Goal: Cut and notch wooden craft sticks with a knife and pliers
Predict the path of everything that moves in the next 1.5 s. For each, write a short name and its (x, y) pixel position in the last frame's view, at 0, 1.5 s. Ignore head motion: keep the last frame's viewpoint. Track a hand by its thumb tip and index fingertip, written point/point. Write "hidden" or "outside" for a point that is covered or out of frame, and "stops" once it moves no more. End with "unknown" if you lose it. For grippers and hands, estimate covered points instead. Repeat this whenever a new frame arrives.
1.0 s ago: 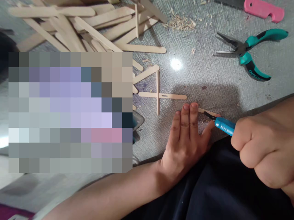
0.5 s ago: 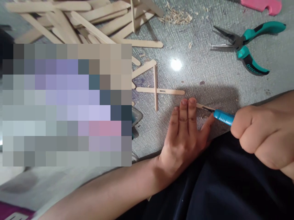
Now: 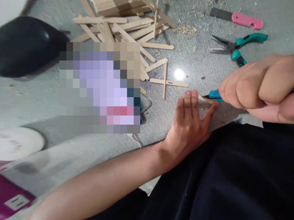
wooden craft stick: (202, 98) (198, 93)

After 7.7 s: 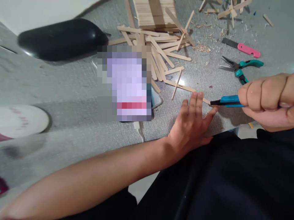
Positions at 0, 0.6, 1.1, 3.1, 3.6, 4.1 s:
blue utility knife: (231, 101) (230, 97) (226, 97) (226, 97) (225, 98) (224, 99)
left hand: (209, 137)/(216, 104) (214, 132)/(209, 112) (215, 131)/(209, 111) (208, 118)/(204, 114) (202, 113)/(207, 113) (202, 111)/(206, 112)
right hand: outside/(291, 97) outside/(278, 113) outside/(272, 114) outside/(274, 107) unknown

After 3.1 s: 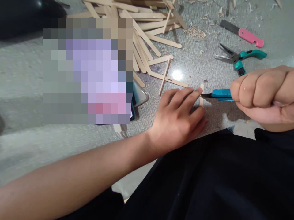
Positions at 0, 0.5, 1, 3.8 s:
blue utility knife: (223, 95) (222, 96) (221, 98) (238, 86)
left hand: (203, 116)/(199, 112) (196, 111)/(201, 110) (196, 108)/(200, 110) (194, 109)/(199, 112)

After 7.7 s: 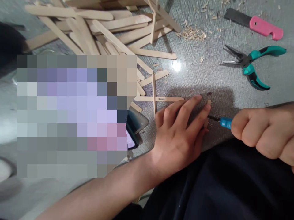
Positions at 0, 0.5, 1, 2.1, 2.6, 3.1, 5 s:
blue utility knife: hidden (228, 121) hidden (244, 144) (245, 128) (239, 134) hidden
wooden craft stick: (207, 116) (207, 118) (206, 116) (207, 111) (208, 112) (208, 113) (209, 122)
left hand: (200, 125)/(209, 107) (200, 126)/(209, 107) (206, 124)/(209, 103) (207, 122)/(209, 99) (208, 121)/(210, 98) (208, 121)/(212, 99) (206, 128)/(210, 105)

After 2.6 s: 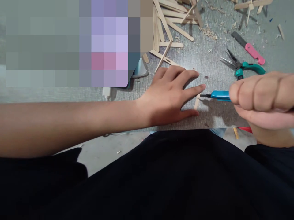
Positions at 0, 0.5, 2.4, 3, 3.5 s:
blue utility knife: (223, 95) (217, 97) hidden hidden (217, 112)
wooden craft stick: (198, 101) (198, 101) (196, 107) (195, 105) (196, 103)
left hand: (194, 111)/(204, 88) (195, 110)/(205, 89) (191, 114)/(201, 93) (192, 114)/(200, 91) (199, 113)/(199, 93)
right hand: outside/(282, 114) outside/(259, 125) unknown

